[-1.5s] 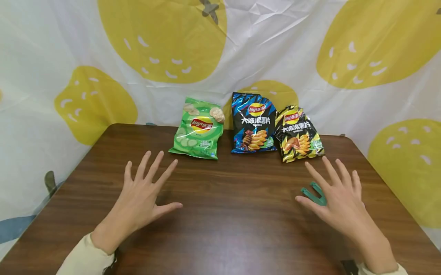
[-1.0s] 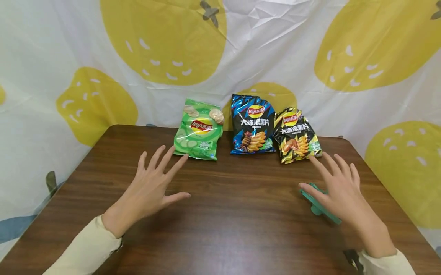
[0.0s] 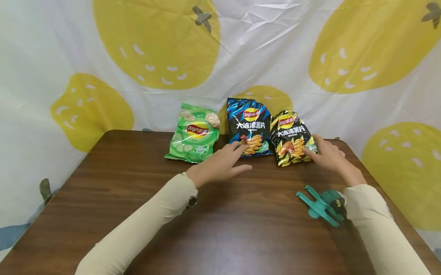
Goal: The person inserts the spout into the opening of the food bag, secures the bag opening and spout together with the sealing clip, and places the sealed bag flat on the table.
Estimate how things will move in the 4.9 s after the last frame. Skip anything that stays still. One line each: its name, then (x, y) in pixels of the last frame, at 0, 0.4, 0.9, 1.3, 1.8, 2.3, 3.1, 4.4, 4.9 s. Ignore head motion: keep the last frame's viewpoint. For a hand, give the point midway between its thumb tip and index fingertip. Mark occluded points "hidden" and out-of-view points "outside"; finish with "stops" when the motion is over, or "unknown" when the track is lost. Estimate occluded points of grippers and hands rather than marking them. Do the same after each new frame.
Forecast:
yellow and black chip bag: (291, 138) (292, 139) (293, 144) (299, 141) (288, 135) (270, 137) (244, 172) (240, 196) (240, 196)
left hand: (252, 155) (275, 154) (278, 154) (282, 152) (271, 151) (253, 155) (228, 191) (219, 214) (219, 214)
right hand: (305, 140) (305, 143) (309, 160) (315, 161) (309, 155) (291, 157) (270, 194) (306, 195) (310, 199)

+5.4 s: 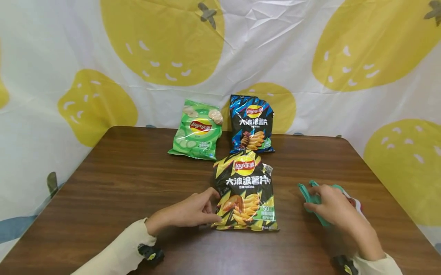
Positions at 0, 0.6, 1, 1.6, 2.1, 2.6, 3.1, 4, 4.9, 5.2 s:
yellow and black chip bag: (245, 191) (245, 189) (245, 189) (245, 189) (245, 189) (245, 189) (245, 189) (254, 193) (244, 166) (239, 167)
teal sealing clip: (313, 205) (281, 193) (256, 199) (256, 204) (254, 208) (251, 213) (248, 247) (244, 243) stops
teal capped spout: (306, 202) (289, 191) (264, 197) (262, 197) (258, 201) (257, 202) (251, 194) (285, 169) (275, 147) (274, 142)
left hand: (224, 206) (239, 191) (245, 194) (241, 196) (238, 194) (234, 203) (236, 224) (229, 179) (230, 154) (223, 158)
right hand: (303, 197) (273, 189) (252, 199) (256, 197) (252, 200) (248, 200) (250, 188) (286, 166) (279, 143) (279, 140)

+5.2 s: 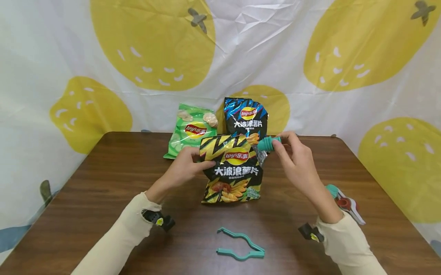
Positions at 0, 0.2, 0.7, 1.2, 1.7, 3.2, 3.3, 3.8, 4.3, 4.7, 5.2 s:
yellow and black chip bag: (233, 170) (232, 169) (229, 170) (230, 175) (227, 179) (226, 186) (226, 186) (227, 191) (225, 193) stops
teal capped spout: (267, 144) (263, 149) (260, 150) (256, 152) (251, 154) (246, 157) (245, 157) (247, 155) (243, 156) (239, 151) (239, 154)
left hand: (218, 161) (217, 159) (219, 145) (241, 150) (239, 153) (244, 157) (244, 157) (247, 157) (245, 153) stops
right hand: (273, 142) (263, 149) (256, 151) (253, 154) (249, 154) (244, 156) (243, 156) (247, 154) (246, 155) (249, 165) (248, 249)

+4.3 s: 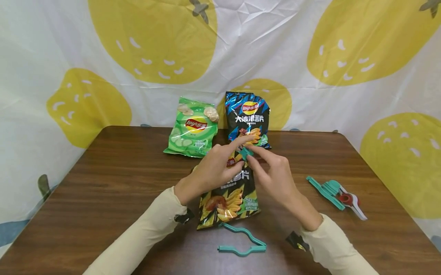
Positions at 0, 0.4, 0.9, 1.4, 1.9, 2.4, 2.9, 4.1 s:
yellow and black chip bag: (228, 190) (225, 184) (226, 187) (225, 189) (222, 186) (223, 186) (225, 190) (218, 200)
teal sealing clip: (242, 241) (242, 241) (244, 241) (244, 240) (256, 219) (264, 173) (241, 161) (228, 170)
teal capped spout: (245, 153) (242, 147) (242, 151) (242, 152) (238, 148) (240, 150) (245, 156) (230, 167)
left hand: (248, 150) (244, 148) (245, 151) (245, 151) (241, 148) (244, 150) (248, 156) (217, 157)
right hand: (248, 151) (252, 162) (250, 245) (255, 244) (263, 223) (269, 182) (248, 165) (241, 167)

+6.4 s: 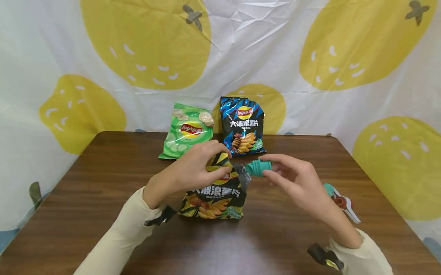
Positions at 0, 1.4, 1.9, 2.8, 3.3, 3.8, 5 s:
teal sealing clip: hidden (270, 163) (270, 163) (269, 167) (269, 169) (270, 174) (240, 170)
teal capped spout: (258, 168) (244, 170) (244, 167) (244, 168) (234, 162) (236, 163) (234, 159)
left hand: (233, 163) (232, 156) (236, 162) (243, 167) (236, 162) (237, 163) (235, 160)
right hand: (263, 166) (239, 169) (240, 163) (244, 164) (269, 167) (274, 180) (250, 181)

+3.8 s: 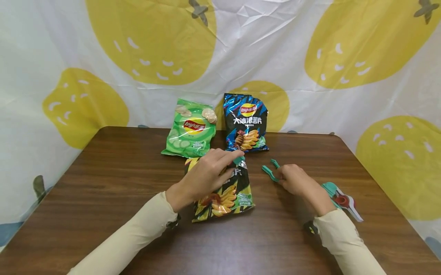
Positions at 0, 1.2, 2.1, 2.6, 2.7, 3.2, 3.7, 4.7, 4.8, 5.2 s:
yellow and black chip bag: (222, 189) (222, 188) (225, 190) (227, 193) (227, 194) (223, 195) (225, 196) (236, 194) (238, 194) (254, 182)
teal sealing clip: (274, 173) (244, 168) (237, 167) (243, 169) (243, 169) (241, 167) (241, 169) (259, 170) (262, 171) (279, 158)
teal capped spout: (239, 160) (237, 157) (241, 159) (246, 161) (247, 160) (248, 163) (247, 165) (264, 167) (266, 168) (281, 155)
left hand: (241, 160) (238, 158) (239, 160) (242, 156) (243, 155) (232, 156) (232, 158) (223, 179) (225, 179) (240, 171)
right hand: (277, 178) (254, 179) (243, 161) (242, 162) (243, 162) (241, 162) (240, 164) (266, 182) (269, 195) (273, 189)

